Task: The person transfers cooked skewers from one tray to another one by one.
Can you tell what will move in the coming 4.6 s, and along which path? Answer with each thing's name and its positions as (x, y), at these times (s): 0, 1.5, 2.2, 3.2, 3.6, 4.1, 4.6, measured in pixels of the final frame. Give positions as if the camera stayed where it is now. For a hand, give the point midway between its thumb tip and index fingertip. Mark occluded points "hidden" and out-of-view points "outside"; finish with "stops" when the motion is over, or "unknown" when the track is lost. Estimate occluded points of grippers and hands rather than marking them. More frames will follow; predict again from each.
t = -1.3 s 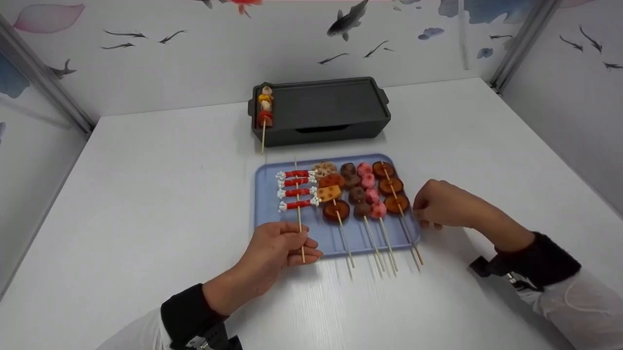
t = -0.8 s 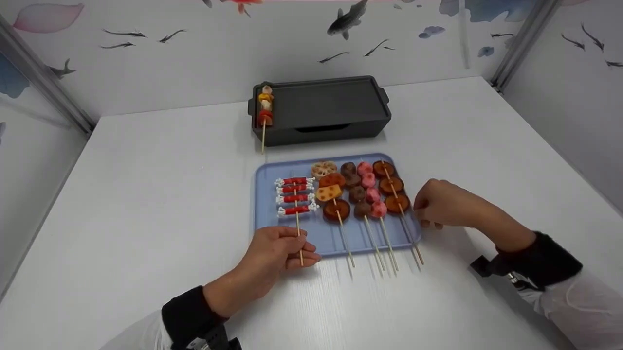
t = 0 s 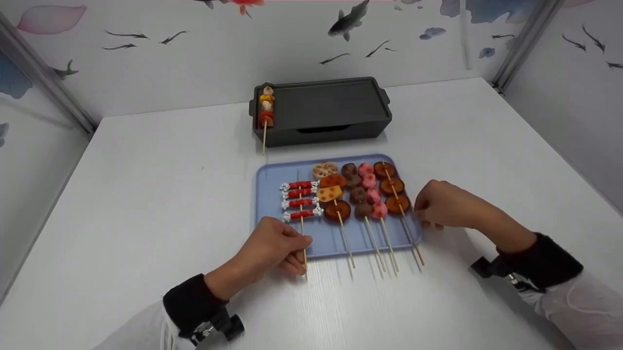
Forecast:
mixed vegetable skewer: (267, 108) (267, 108) (267, 108) (268, 107) (268, 99) (276, 103) (270, 142)
left hand: (317, 246) (281, 153) (266, 131) (277, 127) (277, 123) (282, 139) (276, 174)

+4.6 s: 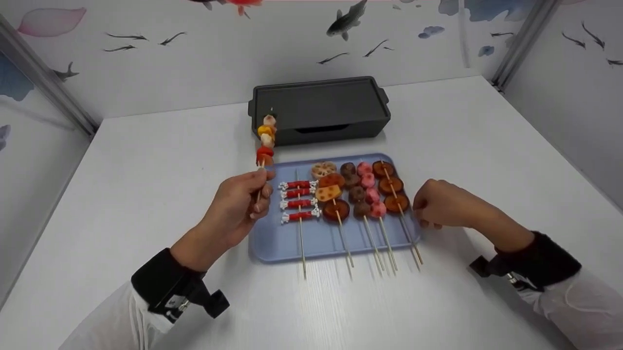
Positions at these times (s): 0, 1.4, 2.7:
mixed vegetable skewer: (267, 142) (269, 195) (268, 204)
left hand: (274, 174) (282, 231) (276, 257)

